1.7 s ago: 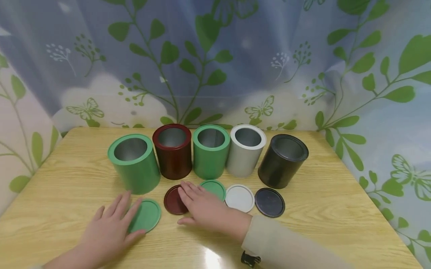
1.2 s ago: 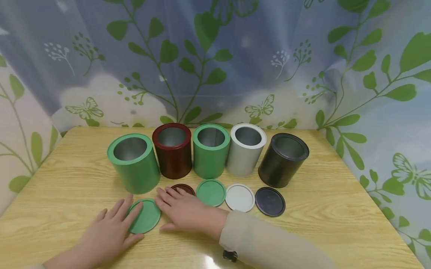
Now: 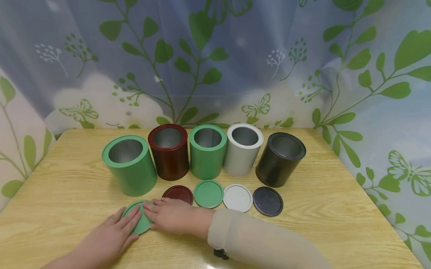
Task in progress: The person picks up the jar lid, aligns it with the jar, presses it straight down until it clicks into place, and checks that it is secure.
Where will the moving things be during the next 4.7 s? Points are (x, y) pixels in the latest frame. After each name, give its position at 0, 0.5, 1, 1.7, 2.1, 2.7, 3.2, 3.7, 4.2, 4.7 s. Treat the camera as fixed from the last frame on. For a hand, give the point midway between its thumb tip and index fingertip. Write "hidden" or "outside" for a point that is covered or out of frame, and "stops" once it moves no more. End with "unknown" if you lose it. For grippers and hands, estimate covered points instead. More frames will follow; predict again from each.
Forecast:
green round jar lid: (138, 217) (139, 211) (140, 203) (137, 192) (135, 183) (130, 173) (129, 164) (129, 160) (128, 156) (126, 152)
left hand: (145, 220) (147, 214) (147, 207) (141, 198) (139, 190) (135, 180) (134, 172) (133, 167) (132, 162) (130, 158)
right hand: (151, 216) (153, 210) (155, 202) (152, 192) (151, 184) (147, 174) (145, 168) (143, 163) (140, 158) unknown

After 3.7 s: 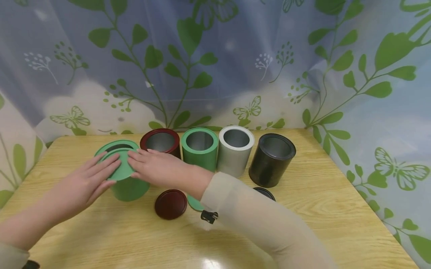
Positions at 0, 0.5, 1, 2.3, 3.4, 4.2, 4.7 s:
green round jar lid: (120, 164) (119, 160) (117, 156) stops
left hand: (125, 171) (123, 167) (122, 163) (122, 160) (123, 162) (127, 163) (128, 164)

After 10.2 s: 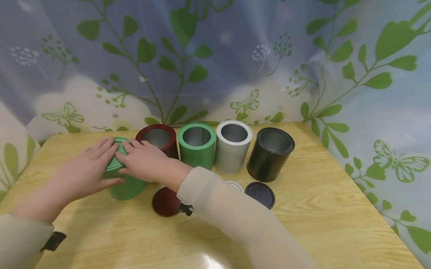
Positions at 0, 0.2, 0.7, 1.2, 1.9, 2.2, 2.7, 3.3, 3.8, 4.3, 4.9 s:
green round jar lid: (114, 153) (115, 153) (114, 153) (113, 153) (113, 153) (113, 152) (113, 151) (106, 151) stops
left hand: (126, 161) (127, 162) (121, 164) (122, 163) (124, 157) (127, 158) (128, 157) (148, 178) (167, 199) (173, 200) (172, 197)

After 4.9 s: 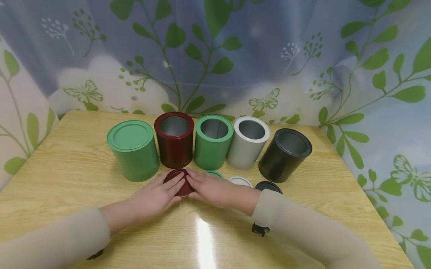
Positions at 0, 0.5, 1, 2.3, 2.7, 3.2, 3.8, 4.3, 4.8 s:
dark red round jar lid: (179, 182) (181, 174) (181, 161) (178, 134) (177, 127) (176, 130) (176, 127) stops
left hand: (185, 187) (187, 178) (186, 166) (183, 141) (179, 135) (177, 135) (176, 133) (178, 133) (178, 130)

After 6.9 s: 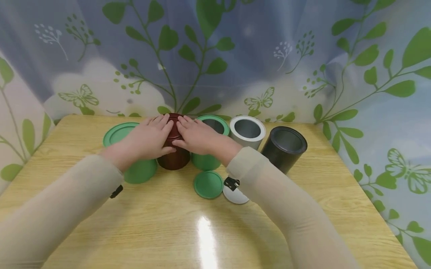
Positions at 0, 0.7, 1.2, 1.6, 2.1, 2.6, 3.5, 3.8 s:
left hand: (176, 136) (172, 144) (168, 139) (169, 140) (174, 138) (175, 138) (183, 136) (176, 137)
right hand: (178, 133) (179, 143) (180, 141) (180, 141) (183, 138) stops

